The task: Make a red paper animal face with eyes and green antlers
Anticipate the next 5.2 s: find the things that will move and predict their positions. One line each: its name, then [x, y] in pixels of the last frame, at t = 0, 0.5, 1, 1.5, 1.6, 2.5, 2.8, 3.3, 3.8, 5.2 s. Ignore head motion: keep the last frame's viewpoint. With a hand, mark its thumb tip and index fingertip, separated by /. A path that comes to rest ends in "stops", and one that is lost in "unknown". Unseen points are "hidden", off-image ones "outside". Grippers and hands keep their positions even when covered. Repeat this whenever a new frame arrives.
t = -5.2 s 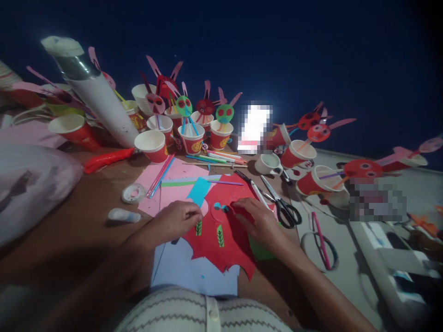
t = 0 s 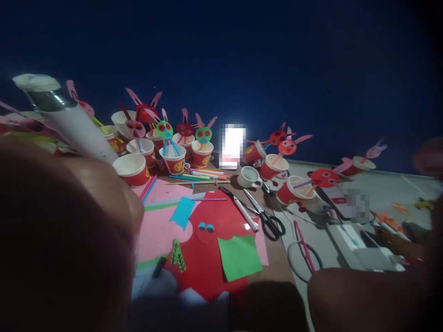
blue paper piece: [183, 211] [183, 211] [183, 211] [183, 211] [183, 211] [181, 212] [181, 213] [180, 211] [192, 214] [201, 208]
white marker pen: [245, 213] [245, 213] [245, 213] [241, 208] [239, 208] [231, 219] [231, 220] [230, 221] hidden [249, 229]

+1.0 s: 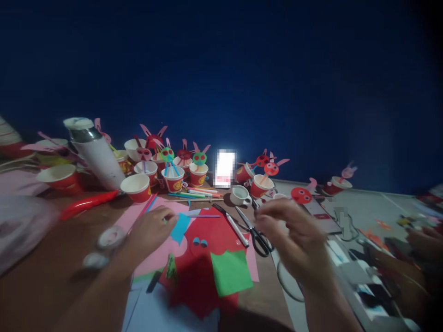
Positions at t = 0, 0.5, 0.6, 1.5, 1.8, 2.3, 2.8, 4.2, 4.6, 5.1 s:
blue paper piece: [181, 227] [181, 227] [181, 227] [179, 227] [178, 227] [178, 226] [187, 226] [196, 221] stops
white marker pen: [237, 230] [233, 224] [231, 225] [225, 235] [225, 235] [223, 235] hidden [224, 237] stops
left hand: [174, 217]/[172, 220] [175, 224]/[172, 222] [175, 224]/[172, 222] [176, 223]/[174, 218] [174, 224]/[174, 221] [171, 223]/[171, 225] [184, 218]/[181, 209] [190, 228]/[187, 236] [193, 233]/[192, 240] [187, 227]/[187, 233]

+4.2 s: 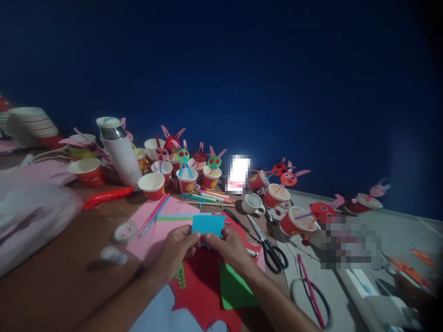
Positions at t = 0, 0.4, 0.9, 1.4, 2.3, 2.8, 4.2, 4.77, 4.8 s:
blue paper piece: [208, 226] [209, 230] [209, 227] [209, 227] [189, 205] [196, 207] [194, 208] [199, 217] [200, 218]
black-handled scissors: [267, 247] [267, 247] [267, 247] [267, 247] [267, 247] [262, 234] [215, 261] [200, 266] [200, 266]
left hand: [203, 233]/[199, 241] [206, 238]/[204, 245] [199, 231]/[199, 237] [194, 227]/[193, 239] [185, 216]/[179, 222] [193, 218]/[186, 225] [188, 220]/[182, 227] [194, 228]/[189, 237] [194, 228]/[189, 236]
right hand: [206, 234]/[207, 239] [208, 236]/[209, 246] [207, 235]/[208, 242] [209, 236]/[211, 242] [250, 232]/[246, 234] [266, 231]/[263, 231] [237, 279]/[228, 251] [223, 288]/[216, 276] [222, 289]/[216, 276]

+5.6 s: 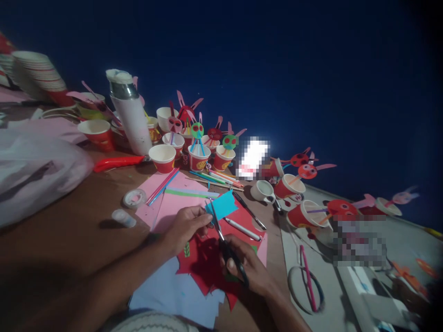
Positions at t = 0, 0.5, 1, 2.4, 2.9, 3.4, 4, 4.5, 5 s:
blue paper piece: [222, 206] [222, 206] [222, 205] [222, 204] [221, 204] [205, 190] [202, 197] stops
black-handled scissors: [226, 244] [226, 246] [227, 245] [227, 245] [229, 245] [264, 222] stops
left hand: [214, 216]/[208, 223] [215, 217]/[209, 223] [214, 217]/[209, 222] [213, 216]/[209, 220] [212, 213]/[207, 218] [197, 199]/[192, 207] [192, 202]/[188, 206] [197, 204]/[194, 209] [201, 208]/[198, 214]
right hand: [227, 261]/[222, 253] [227, 264]/[220, 253] [226, 262]/[221, 253] [227, 264]/[221, 253] [230, 262]/[224, 252] [263, 234]/[265, 221] [270, 236]/[272, 223] [272, 235]/[271, 222] [247, 253]/[243, 240]

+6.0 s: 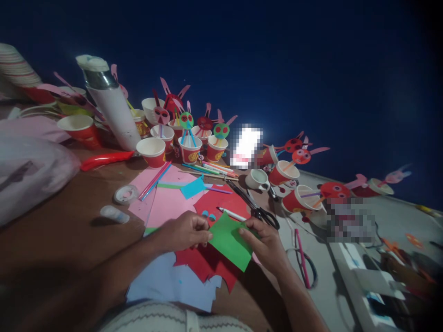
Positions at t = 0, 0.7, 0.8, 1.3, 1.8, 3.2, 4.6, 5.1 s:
green paper sheet: [232, 240] [207, 182] [208, 182] [210, 171] [199, 174] [214, 194] stops
black-handled scissors: [257, 208] [259, 211] [258, 211] [265, 216] [233, 233] [221, 236] stops
left hand: [215, 237]/[206, 243] [196, 196]/[189, 204] [197, 195]/[189, 205] [198, 190]/[197, 196] [191, 189]/[185, 193] [208, 209]/[203, 214] stops
right hand: [240, 230]/[240, 235] [262, 219]/[262, 210] [260, 221]/[262, 210] [261, 223]/[258, 208] [233, 251]/[231, 235] [218, 251]/[216, 240] stops

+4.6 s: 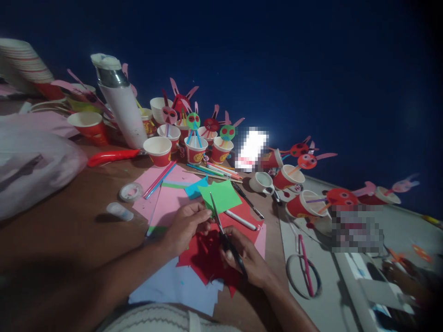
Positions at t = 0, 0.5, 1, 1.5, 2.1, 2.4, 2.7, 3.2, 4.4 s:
green paper sheet: [221, 196] [221, 197] [220, 197] [211, 194] [207, 192] [206, 191] [206, 190] [206, 192] [206, 193]

